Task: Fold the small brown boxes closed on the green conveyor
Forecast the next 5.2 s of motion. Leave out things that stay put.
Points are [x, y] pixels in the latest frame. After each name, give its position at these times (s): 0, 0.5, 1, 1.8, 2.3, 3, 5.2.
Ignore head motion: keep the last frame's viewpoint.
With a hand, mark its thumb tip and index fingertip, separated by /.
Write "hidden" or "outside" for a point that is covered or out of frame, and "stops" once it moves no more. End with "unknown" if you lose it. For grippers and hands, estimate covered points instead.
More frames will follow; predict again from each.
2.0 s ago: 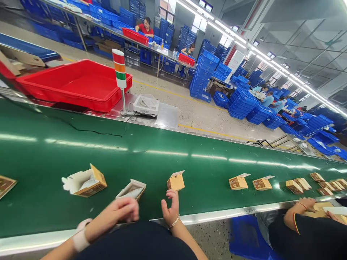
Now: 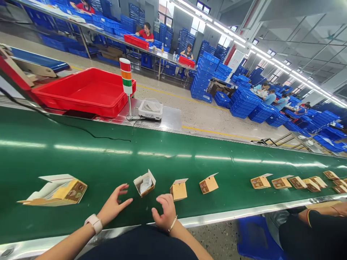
small brown box: [145, 183] [153, 181] [162, 185] [173, 185] [222, 195] stops
small brown box: [57, 191] [57, 191] [57, 191] [57, 191] [92, 187] [123, 186] [171, 216]
left hand: [133, 198]/[131, 188] [150, 190]/[152, 193] unknown
right hand: [154, 209]/[154, 200] [154, 192]/[154, 187] [166, 189]/[171, 185] [179, 180]/[185, 178] [126, 201]/[127, 190] [148, 183]/[154, 181] unknown

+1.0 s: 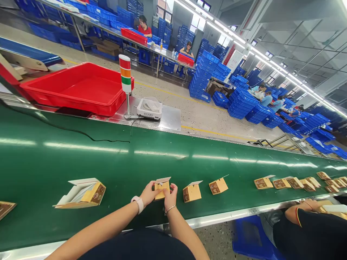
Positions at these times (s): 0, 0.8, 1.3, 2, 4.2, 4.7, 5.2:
small brown box: [162, 188] [173, 187] [223, 199] stops
small brown box: [82, 194] [82, 194] [95, 194] [125, 190] [175, 223] stops
small brown box: [5, 209] [5, 209] [5, 209] [5, 209] hidden hidden [140, 208]
right hand: [165, 189]/[170, 185] [178, 181]/[184, 178] [125, 203]/[126, 191] [146, 184]/[152, 182] unknown

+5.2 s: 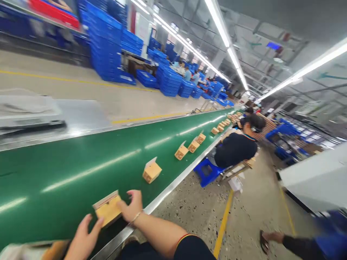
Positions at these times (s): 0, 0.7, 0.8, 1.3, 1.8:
small brown box: [108, 209] [123, 188] stops
small brown box: [38, 252] [79, 230] [77, 230] [100, 224] [112, 210]
left hand: [103, 213]/[102, 209] [72, 248]/[63, 235] [63, 253]/[63, 232] [82, 244]/[96, 229] [108, 208]/[106, 205]
right hand: [116, 206]/[125, 194] [90, 231]/[79, 223] [94, 232]/[82, 224] [99, 248]/[91, 236] [115, 206]/[122, 203]

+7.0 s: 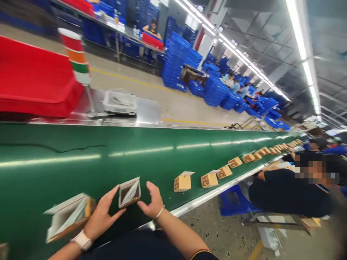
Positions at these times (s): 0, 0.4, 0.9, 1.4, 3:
small brown box: hidden [141, 188] [146, 186] [158, 175] [177, 177]
small brown box: [70, 217] [70, 217] [70, 217] [70, 217] [154, 186]
right hand: [135, 207]/[142, 186] [139, 204]/[137, 191] [150, 184]/[155, 186] [161, 175]/[165, 173] [146, 188]/[153, 181]

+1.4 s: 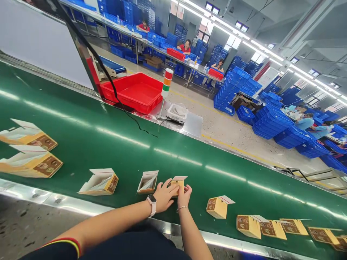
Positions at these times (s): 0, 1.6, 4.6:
small brown box: [178, 185] [194, 198] [194, 198]
small brown box: [147, 182] [172, 191] [202, 213]
small brown box: [100, 183] [100, 183] [171, 202]
left hand: [170, 202]/[178, 191] [165, 190]/[164, 186] [173, 195]/[170, 194]
right hand: [180, 186]/[185, 186] [165, 191]/[172, 188] [171, 201]/[175, 197]

